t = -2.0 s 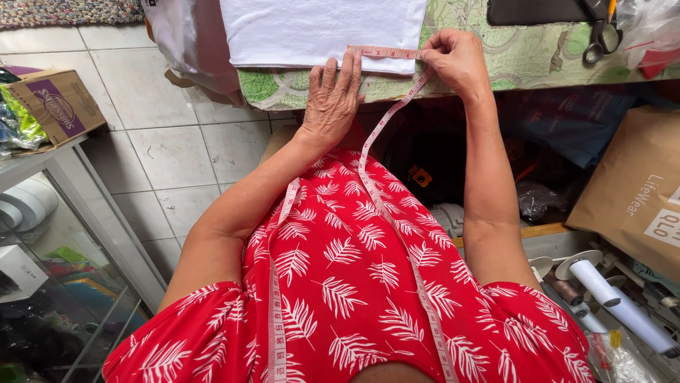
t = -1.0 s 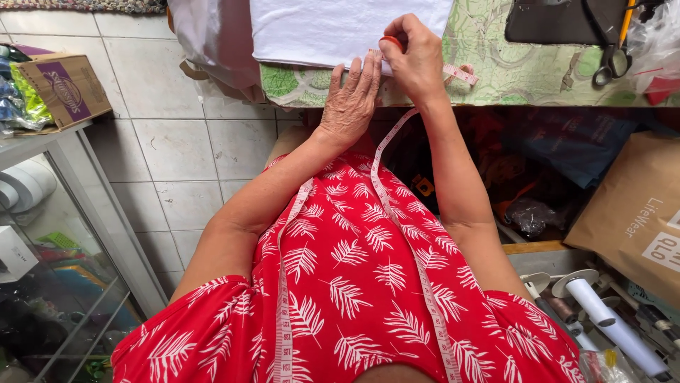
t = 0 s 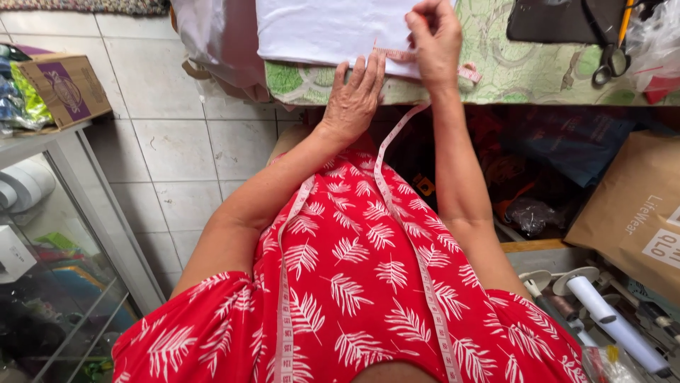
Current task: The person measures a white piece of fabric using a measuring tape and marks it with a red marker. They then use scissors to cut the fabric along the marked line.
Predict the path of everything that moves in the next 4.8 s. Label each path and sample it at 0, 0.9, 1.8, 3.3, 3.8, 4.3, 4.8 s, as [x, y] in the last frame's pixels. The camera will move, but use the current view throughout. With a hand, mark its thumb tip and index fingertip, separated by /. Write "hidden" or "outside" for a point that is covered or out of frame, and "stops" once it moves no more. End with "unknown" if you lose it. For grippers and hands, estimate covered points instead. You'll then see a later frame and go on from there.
pink measuring tape: [393, 132] [408, 129] [408, 129] [408, 129] [408, 129] [408, 129] [389, 158]
red tailor's chalk: [455, 33] [595, 11] [548, 32] [548, 32] hidden hidden hidden
black-handled scissors: [606, 47] hidden [594, 54] [423, 137] [413, 125] [384, 144] [390, 221]
left hand: [379, 92]/[383, 59] [364, 80]/[374, 84] [368, 95]/[368, 102] [369, 30]/outside unknown
right hand: [408, 18]/[412, 15] [606, 19]/[617, 8] [597, 85]/[602, 77] [417, 169]/[416, 168] [400, 149]/[401, 152] [376, 171]/[380, 172] [386, 232]/[396, 238]

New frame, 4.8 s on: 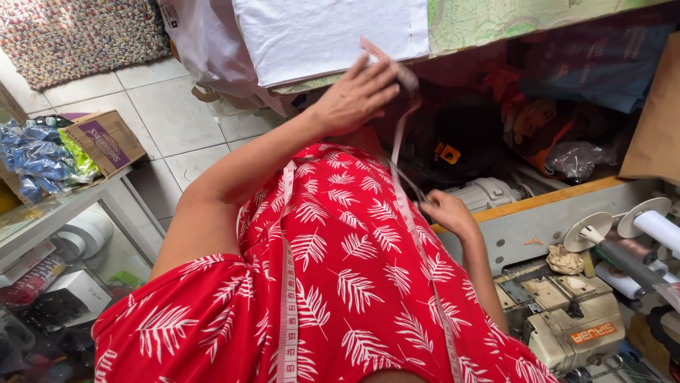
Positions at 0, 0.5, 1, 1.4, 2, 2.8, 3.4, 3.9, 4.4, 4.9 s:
pink measuring tape: [401, 128] [386, 204] [386, 204] [386, 204] [386, 204] [386, 204] [386, 204] [391, 189] [426, 113] [381, 139]
black-handled scissors: [416, 191] [422, 140] [380, 123] [380, 117] [384, 110] [417, 119] [467, 10] [479, 3] stops
white fabric: [331, 34] [338, 31] [341, 39] stops
left hand: [385, 112]/[398, 87] [335, 59]/[340, 66] [338, 55]/[343, 60] [346, 54]/[343, 57] [356, 60]/[329, 5] [354, 60]/[328, 4] [344, 71]/[327, 15] [372, 109]/[370, 121] [335, 71]/[330, 75] [388, 77]/[385, 72]
right hand: [415, 205]/[428, 209] [415, 181]/[418, 180] [388, 152]/[385, 163] [386, 139]/[383, 151] [388, 134]/[386, 145] [425, 143]/[422, 141] [465, 21]/[469, 19] [378, 138]/[372, 127] [484, 133]/[480, 133] [407, 79]/[405, 72]

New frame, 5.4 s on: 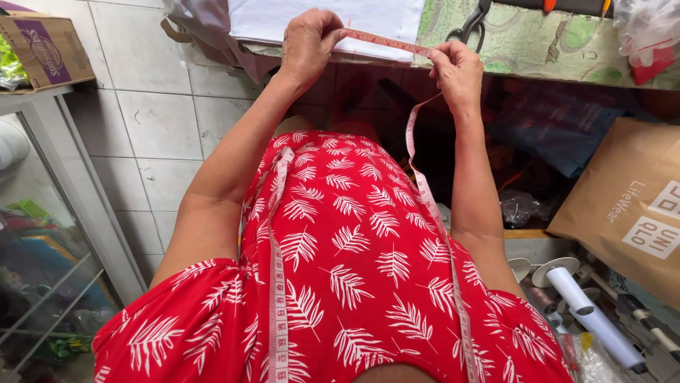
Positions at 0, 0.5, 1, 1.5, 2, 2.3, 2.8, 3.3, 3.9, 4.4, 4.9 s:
pink measuring tape: [411, 122] [420, 128] [420, 129] [420, 131] [420, 132] [414, 131] [411, 124] [401, 122] [378, 134] [364, 141] [369, 135]
red tailor's chalk: [549, 5] [549, 5] [549, 5] [549, 5] [549, 5] [549, 5] outside [537, 20] [349, 45] [345, 39] [519, 12]
left hand: [346, 31]/[341, 31] [339, 37]/[334, 23] [342, 48]/[338, 31] [341, 53]/[338, 33] [346, 51]/[340, 40] [348, 47]/[343, 57] [349, 72]/[352, 48] [346, 73]/[354, 51] [348, 76]/[352, 53] [348, 75]/[351, 52] [346, 69]/[353, 55]
right hand: [433, 52]/[430, 57] [442, 60]/[436, 61] [451, 66]/[442, 65] [451, 68]/[443, 66] [450, 67]/[444, 67] [452, 68]/[453, 74] outside [530, 18]/[539, 22] [354, 44]/[355, 41] [353, 40]/[353, 37] [523, 20]/[528, 2]

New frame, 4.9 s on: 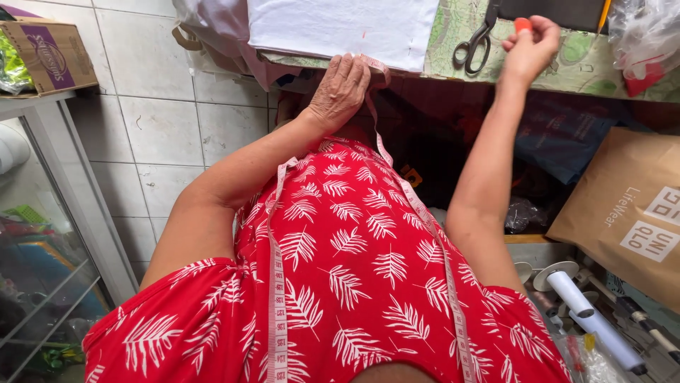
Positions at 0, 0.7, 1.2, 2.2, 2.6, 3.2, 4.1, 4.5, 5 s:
pink measuring tape: [379, 140] [350, 189] stops
black-handled scissors: [481, 37] [479, 38] [475, 56] [352, 126] [349, 113] [353, 86] [351, 88] [351, 92] [351, 72]
white fabric: [342, 28] [346, 28] [345, 26] [354, 42] stops
left hand: [359, 77]/[366, 64] [350, 57]/[353, 56] [332, 55]/[332, 59] [349, 55]/outside [348, 55]/outside [348, 55]/outside [349, 54]/outside stops
right hand: [525, 34]/[530, 17] [471, 55]/[481, 47] [464, 73]/[459, 73] [357, 151]/[349, 165] [346, 138]/[342, 150] [348, 117]/[345, 128] [339, 121]/[346, 132] [338, 124]/[346, 134] [340, 105]/[350, 120]

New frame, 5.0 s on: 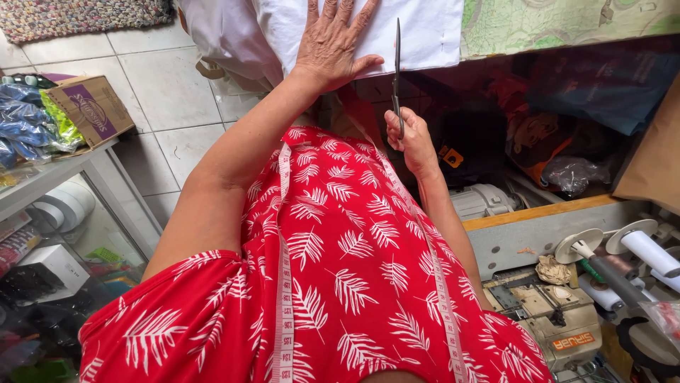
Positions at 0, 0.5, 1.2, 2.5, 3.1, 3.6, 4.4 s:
black-handled scissors: [396, 80] [398, 84] [398, 70] [397, 42] [398, 39] [397, 29] [397, 9]
left hand: [386, 59]/outside [389, 60]/outside [384, 30]/outside [387, 29]/outside [392, 11]/outside outside outside
right hand: [386, 113]/[397, 125] [387, 120]/[395, 129] [387, 106]/[395, 117] [387, 78]/[398, 90] [387, 74]/[397, 86] [380, 69]/[395, 77] [382, 52]/[395, 63]

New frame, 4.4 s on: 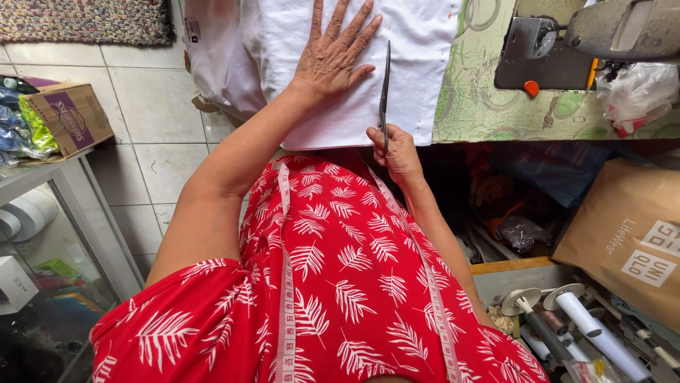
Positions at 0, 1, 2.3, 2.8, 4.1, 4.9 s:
black-handled scissors: [385, 99] [385, 92] [388, 132] [387, 107] [388, 93] [389, 72]
left hand: [377, 69]/[381, 16] [356, 31]/outside [372, 117]/[371, 55] [370, 118]/[369, 58] [369, 117]/[361, 53] [369, 118]/[360, 52]
right hand: [368, 130]/[379, 140] [369, 121]/[379, 129] [377, 159]/[381, 161] [374, 135]/[382, 143] [375, 120]/[385, 131] [376, 100]/[387, 112]

